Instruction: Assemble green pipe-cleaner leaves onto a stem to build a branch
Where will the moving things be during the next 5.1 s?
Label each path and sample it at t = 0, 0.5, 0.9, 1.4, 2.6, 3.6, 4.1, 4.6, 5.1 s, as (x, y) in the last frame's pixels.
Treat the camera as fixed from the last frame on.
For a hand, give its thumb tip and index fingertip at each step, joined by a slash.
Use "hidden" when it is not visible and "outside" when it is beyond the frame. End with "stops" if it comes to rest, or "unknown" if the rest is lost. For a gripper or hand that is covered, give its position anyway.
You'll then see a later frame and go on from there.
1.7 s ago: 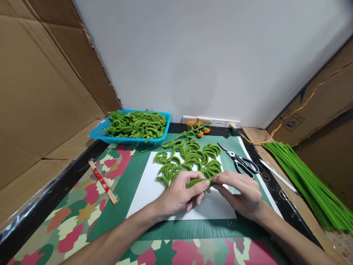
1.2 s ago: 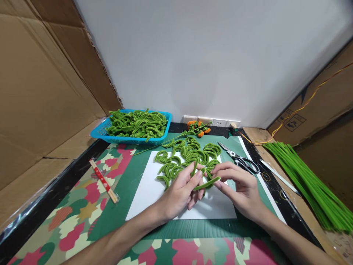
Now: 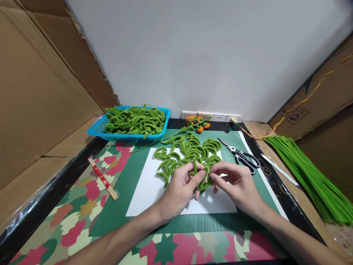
left hand: (208, 171)/(206, 175) (213, 177)/(209, 180) (208, 171)/(205, 175) (212, 178)/(204, 179) (210, 178)/(206, 184) (212, 186)/(208, 184) (212, 191)/(206, 191) (212, 184)/(207, 188) (208, 177)/(205, 179)
right hand: (210, 176)/(208, 176) (211, 175)/(210, 175) (209, 178)/(210, 179) (211, 179)/(211, 179) (207, 183)/(208, 184) (211, 179)/(211, 183) (212, 186)/(212, 192) (218, 177)/(207, 169) (216, 177)/(209, 178)

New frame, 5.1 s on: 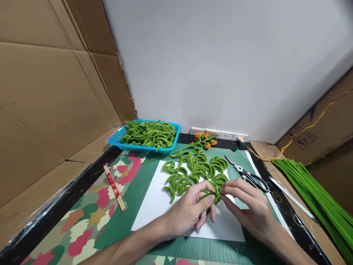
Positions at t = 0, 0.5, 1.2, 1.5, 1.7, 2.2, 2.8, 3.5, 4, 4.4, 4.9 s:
curved green pipe-cleaner leaf: (210, 196) (209, 202) (207, 192) (205, 192) (206, 192) (206, 195) (209, 201) (211, 207) (213, 214) (210, 212) (209, 204)
left hand: (217, 194)/(214, 197) (223, 203)/(219, 204) (219, 191)/(217, 193) (219, 191)/(214, 194) (220, 192)/(215, 194) (223, 199)/(218, 199) (227, 205)/(220, 210) (229, 212)/(223, 217) (226, 224)/(220, 229) (224, 222)/(221, 224) (223, 211)/(218, 212)
right hand: (226, 195)/(219, 196) (223, 198)/(225, 210) (220, 197)/(221, 207) (226, 198)/(222, 194) (224, 198)/(220, 189) (224, 201)/(219, 194) (225, 207)/(221, 206) (226, 215)/(226, 218) (221, 226)/(226, 234) (223, 227)/(226, 240) (224, 214)/(224, 219)

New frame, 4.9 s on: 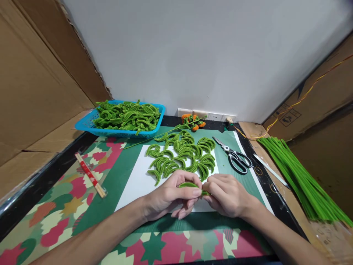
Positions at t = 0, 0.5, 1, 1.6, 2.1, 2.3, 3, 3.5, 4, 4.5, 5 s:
curved green pipe-cleaner leaf: (190, 186) (187, 184) (190, 186) (191, 193) (193, 183) (188, 183) (185, 181) (187, 185) (185, 181) (195, 184) (198, 180)
left hand: (203, 192)/(199, 193) (203, 185)/(199, 188) (203, 186)/(202, 188) (204, 184)/(198, 192) (192, 188)/(193, 196) (199, 186)/(198, 188) (200, 180)/(194, 185) (197, 181)/(194, 190) (199, 180)/(193, 191) (193, 183)/(196, 190) (202, 176)/(198, 186)
right hand: (204, 195)/(205, 198) (202, 182)/(214, 200) (204, 185)/(213, 199) (207, 186)/(204, 186) (198, 179)/(207, 192) (203, 183)/(201, 189) (197, 177)/(201, 189) (200, 175)/(206, 186) (202, 182)/(203, 190) (198, 176)/(204, 187) (205, 179)/(202, 183)

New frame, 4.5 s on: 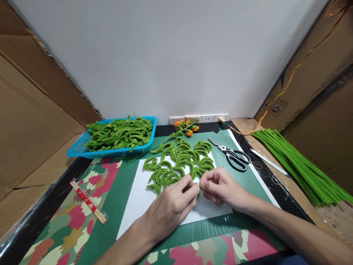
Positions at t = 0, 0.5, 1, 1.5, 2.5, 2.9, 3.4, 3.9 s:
curved green pipe-cleaner leaf: (196, 193) (198, 188) (196, 187) (186, 188) (189, 189) (193, 193) (201, 182) (202, 191)
left hand: (194, 192)/(198, 198) (201, 184)/(199, 195) (194, 192)/(196, 204) (196, 182)/(196, 184) (198, 186)/(199, 183) (202, 193)/(204, 191) (203, 187)/(207, 198) (211, 197)/(210, 214)
right hand: (197, 184)/(206, 194) (205, 186)/(203, 190) (194, 188)/(205, 199) (225, 145)/(228, 132) (207, 182)/(198, 174) (206, 191)/(206, 194) (208, 174)/(212, 185) (208, 187)/(198, 185)

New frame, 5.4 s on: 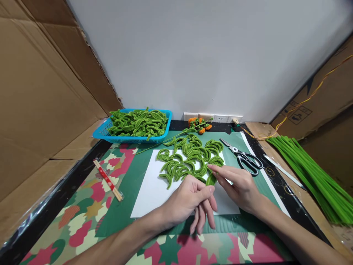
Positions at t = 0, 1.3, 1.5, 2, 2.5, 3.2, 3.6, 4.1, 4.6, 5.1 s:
curved green pipe-cleaner leaf: (211, 179) (215, 187) (216, 185) (213, 184) (209, 179) (206, 174) (196, 177) (182, 186) (179, 180) (179, 180)
left hand: (219, 187)/(215, 213) (218, 190)/(210, 211) (220, 192)/(212, 211) (219, 190)/(208, 214) (214, 184)/(203, 207) (205, 181)/(193, 199) (191, 184)/(174, 198) (177, 193)/(164, 212) (174, 188)/(162, 203) (160, 163)/(158, 169)
right hand: (218, 176)/(207, 168) (217, 185)/(206, 183) (217, 186)/(207, 181) (219, 182)/(207, 180) (219, 183)/(210, 174) (220, 177)/(215, 176) (217, 181)/(216, 176) (217, 181)/(215, 187) (221, 169)/(225, 180) (226, 158)/(231, 169)

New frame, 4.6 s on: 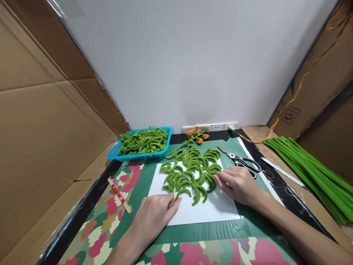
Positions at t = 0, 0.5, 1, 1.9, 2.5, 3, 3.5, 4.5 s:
straight green pipe cleaner: hidden hidden hidden hidden hidden (297, 134) (207, 162) (198, 174)
left hand: (177, 197)/(168, 212) (162, 175)/(162, 181) (157, 158)/(159, 160) (164, 162)/(164, 165) unknown
right hand: (216, 176)/(223, 186) (221, 164)/(229, 175) (251, 156)/(255, 160) (281, 157)/(283, 155) (287, 153)/(286, 154) (295, 132)/(296, 131) (226, 162)/(220, 160) (220, 170)/(213, 167)

